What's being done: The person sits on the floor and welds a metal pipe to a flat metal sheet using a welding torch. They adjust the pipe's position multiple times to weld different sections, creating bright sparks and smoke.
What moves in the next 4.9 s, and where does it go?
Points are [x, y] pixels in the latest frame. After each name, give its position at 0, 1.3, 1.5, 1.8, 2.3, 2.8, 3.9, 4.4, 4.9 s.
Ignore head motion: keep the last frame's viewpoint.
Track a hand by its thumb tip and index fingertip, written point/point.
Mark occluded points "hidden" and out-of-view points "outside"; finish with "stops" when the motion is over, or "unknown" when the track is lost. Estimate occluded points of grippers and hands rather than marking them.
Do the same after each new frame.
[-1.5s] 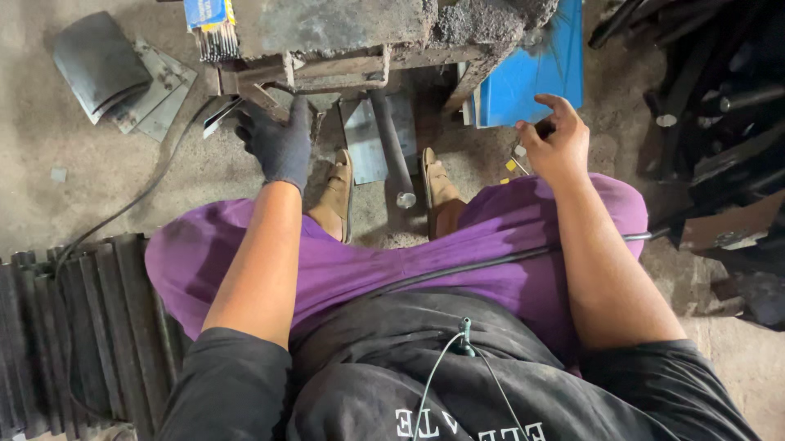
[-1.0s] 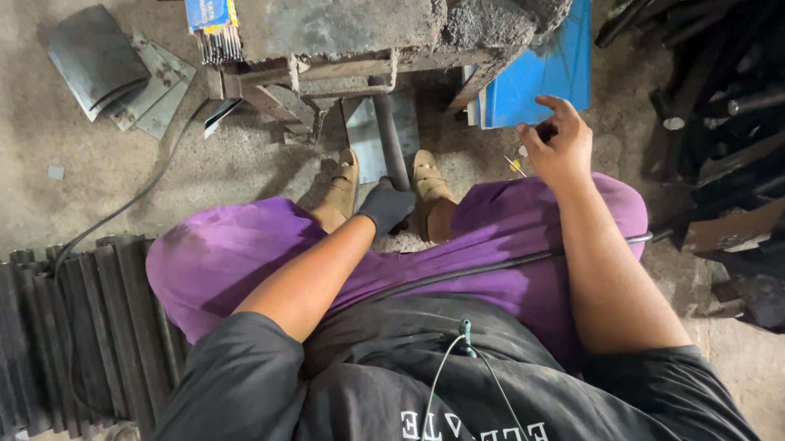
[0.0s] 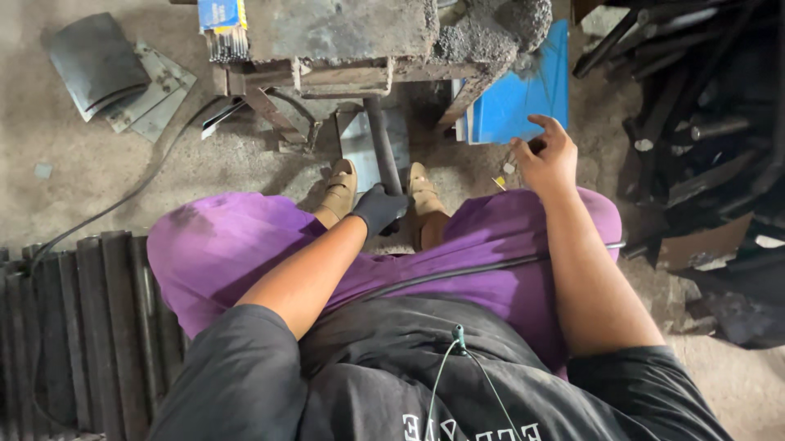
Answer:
metal pipe with attached steel plate: [379, 145] [381, 139] [385, 142] [385, 142] [385, 142] [385, 142] [354, 182] [376, 98] [327, 45]
left hand: [410, 200]/[399, 197] [400, 251]/[436, 210] [408, 245]/[441, 227] [412, 234]/[441, 208] [334, 161]/[304, 117] [380, 220]/[397, 168] outside [346, 1]/outside [348, 11]/outside
right hand: [513, 142]/[531, 120] [517, 141]/[535, 117] [520, 142]/[538, 117] [522, 142]/[541, 119] [524, 159]/[545, 128] [527, 160]/[531, 142] [532, 155]/[541, 138] [527, 160]/[540, 141] [534, 168]/[547, 146]

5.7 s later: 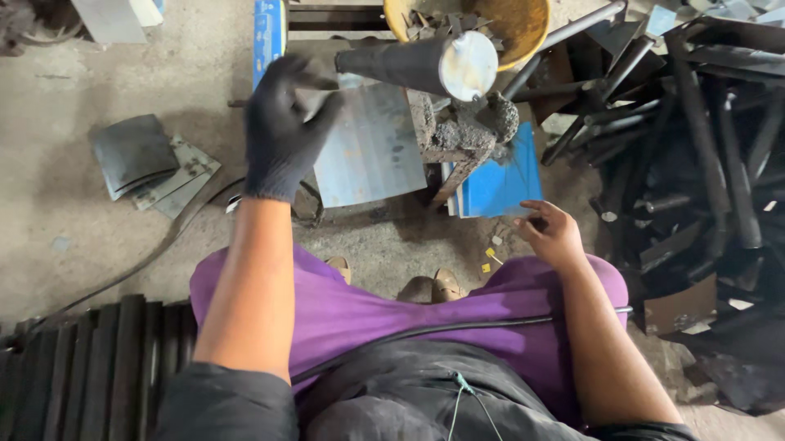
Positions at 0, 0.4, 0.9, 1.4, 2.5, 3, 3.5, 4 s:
small flat metal piece: hidden hidden hidden hidden [443, 143] [391, 185] [365, 167] [346, 165]
left hand: [335, 100]/[307, 79] [338, 161]/[326, 162] [353, 167]/[341, 164] [355, 147]/[331, 144] [408, 172]/[408, 153] [394, 194]/[394, 193] [368, 180]/[369, 177] [350, 176]/[351, 172]
right hand: [517, 224]/[522, 207] [521, 178]/[528, 163] [512, 55]/[520, 48] [500, 54]/[504, 46] [462, 141]/[463, 135] [521, 214]/[530, 197] [603, 303]/[594, 326] [753, 197]/[745, 181]

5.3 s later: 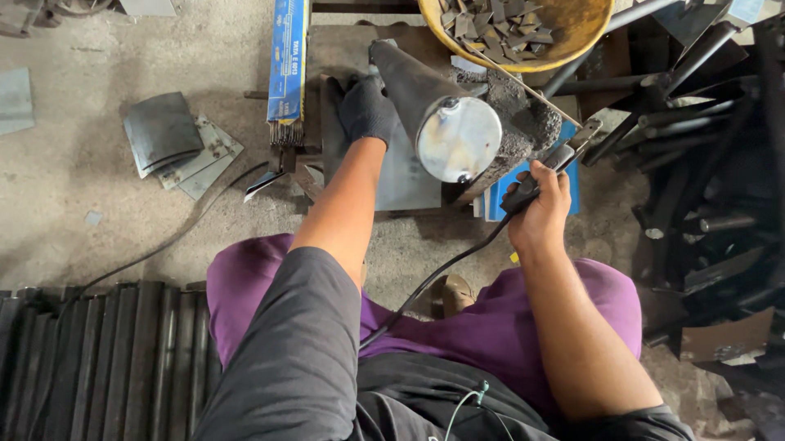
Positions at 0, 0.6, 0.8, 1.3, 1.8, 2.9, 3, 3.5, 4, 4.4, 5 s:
metal pipe with attached steel plate: [407, 86] [408, 89] [407, 91] [412, 93] [380, 94] [360, 91] [360, 92] [362, 93] [361, 93] [362, 95] [395, 97]
welding electrode holder with rod and cable: [547, 169] [521, 164] [513, 164] [509, 157] [480, 157] [481, 170] [480, 171] [477, 172] [477, 172] [478, 171] [504, 167]
left hand: [382, 89]/[382, 88] [385, 91]/[383, 91] [385, 93]/[381, 94] [380, 94]/[381, 95] [371, 91]/[370, 86] [376, 90]/[364, 76] [378, 89]/[364, 73] [376, 94]/[367, 78] [376, 90]/[367, 83] [381, 93]/[370, 81] [381, 92]/[364, 68]
right hand: [538, 165]/[538, 168] [512, 164]/[514, 164] [503, 166]/[503, 161] [497, 165]/[492, 159] [469, 154]/[473, 158] [474, 163]/[472, 172] [473, 163]/[470, 172] [474, 163]/[467, 174] [472, 165]/[465, 175] [475, 165]/[468, 175] [504, 156]/[491, 167]

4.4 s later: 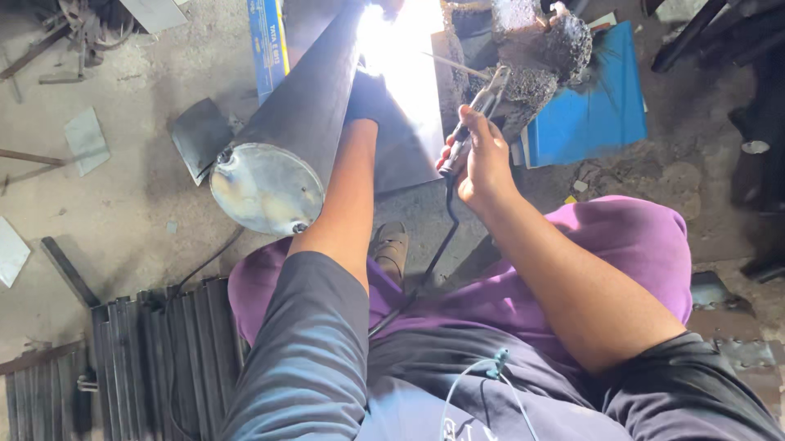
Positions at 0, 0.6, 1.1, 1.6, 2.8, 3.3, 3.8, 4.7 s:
metal pipe with attached steel plate: [328, 71] [366, 59] [398, 37] [408, 28] [331, 67] [323, 70] [303, 65] [287, 66]
welding electrode holder with rod and cable: [478, 113] [509, 99] [504, 114] [499, 129] [465, 68] [470, 68] [464, 67] [461, 74]
left hand: [369, 54]/[355, 44] [365, 54]/[340, 34] [377, 63]/[327, 42] [381, 61]/[329, 38] [356, 49]/[347, 15] [357, 53]/[341, 15] [344, 55]/[336, 34] [343, 59]/[319, 33]
right hand: [470, 108]/[470, 120] [506, 86]/[495, 103] [522, 83]/[501, 73] [519, 84]/[502, 86] [437, 105]/[481, 52] [440, 101]/[483, 48] [434, 106]/[477, 50] [430, 113]/[474, 55]

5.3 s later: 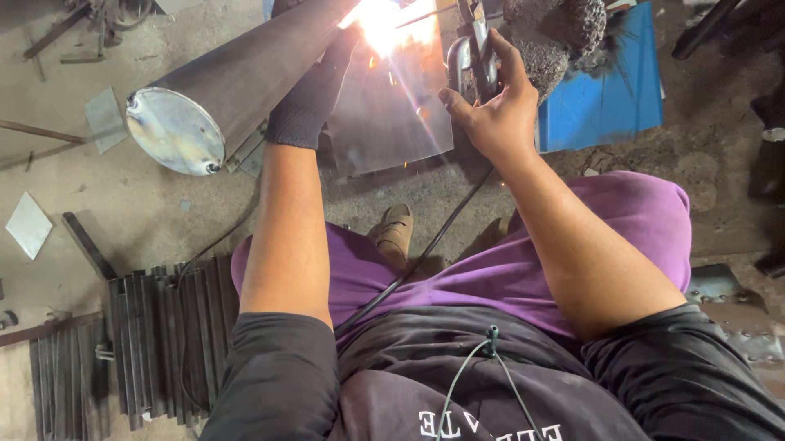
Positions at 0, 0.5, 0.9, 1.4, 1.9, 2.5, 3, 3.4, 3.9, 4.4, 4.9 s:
metal pipe with attached steel plate: [297, 40] [300, 41] [299, 42] [293, 41] [297, 40] [297, 42] [295, 42] [294, 43] [293, 40] [346, 30] outside
welding electrode holder with rod and cable: [478, 54] [481, 53] [477, 57] [485, 51] [476, 57] [475, 57] [474, 56] [472, 53] [505, 39] [527, 36] [473, 59]
left hand: [356, 37]/[329, 5] [358, 37]/[331, 14] [357, 36]/[340, 33] [355, 33]/[329, 7] [358, 31]/[336, 9] [356, 29]/[335, 14] [355, 31]/[340, 19] [353, 31]/[335, 17] [354, 30]/[331, 11] [349, 82]/[327, 59] [398, 137]/[395, 151]
right hand: [445, 95]/[494, 33] [448, 93]/[496, 31] [444, 96]/[490, 33] [446, 88]/[497, 25] [440, 96]/[490, 31] [440, 96]/[489, 33] [440, 95]/[488, 31] [441, 94]/[489, 27] [466, 68]/[524, 13] [511, 45]/[536, 12] [487, 100]/[489, 45]

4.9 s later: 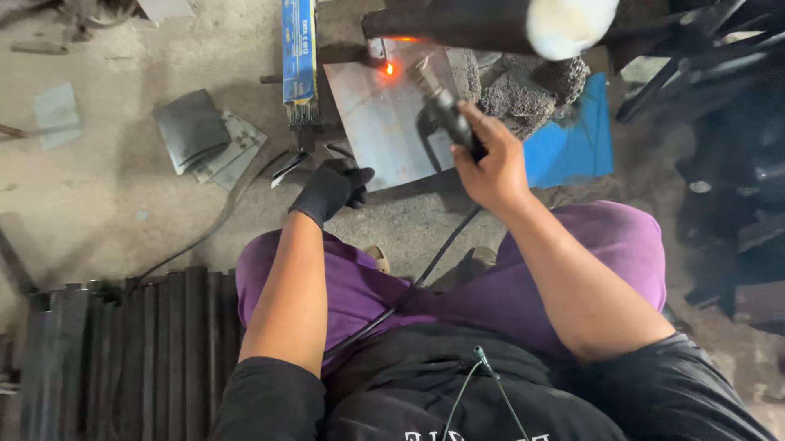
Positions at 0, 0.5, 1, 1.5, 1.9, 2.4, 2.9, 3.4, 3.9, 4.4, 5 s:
metal pipe with attached steel plate: [417, 29] [442, 34] [449, 33] [441, 39] [440, 39] [441, 40] [444, 42] [442, 44] [447, 44] [446, 43] [443, 52]
welding electrode holder with rod and cable: [448, 114] [409, 144] [406, 134] [403, 131] [401, 129] [402, 128] [403, 127] [406, 125] stops
left hand: [371, 171]/[366, 184] [396, 173]/[386, 188] [409, 179]/[397, 194] [413, 182]/[405, 193] [414, 180]/[407, 189] stops
right hand: [458, 149]/[463, 104] [431, 167]/[423, 143] [429, 156]/[419, 132] [426, 156]/[415, 133] [426, 154]/[414, 129] [427, 152]/[416, 128] [427, 151]/[417, 128] [428, 150]/[418, 126] stops

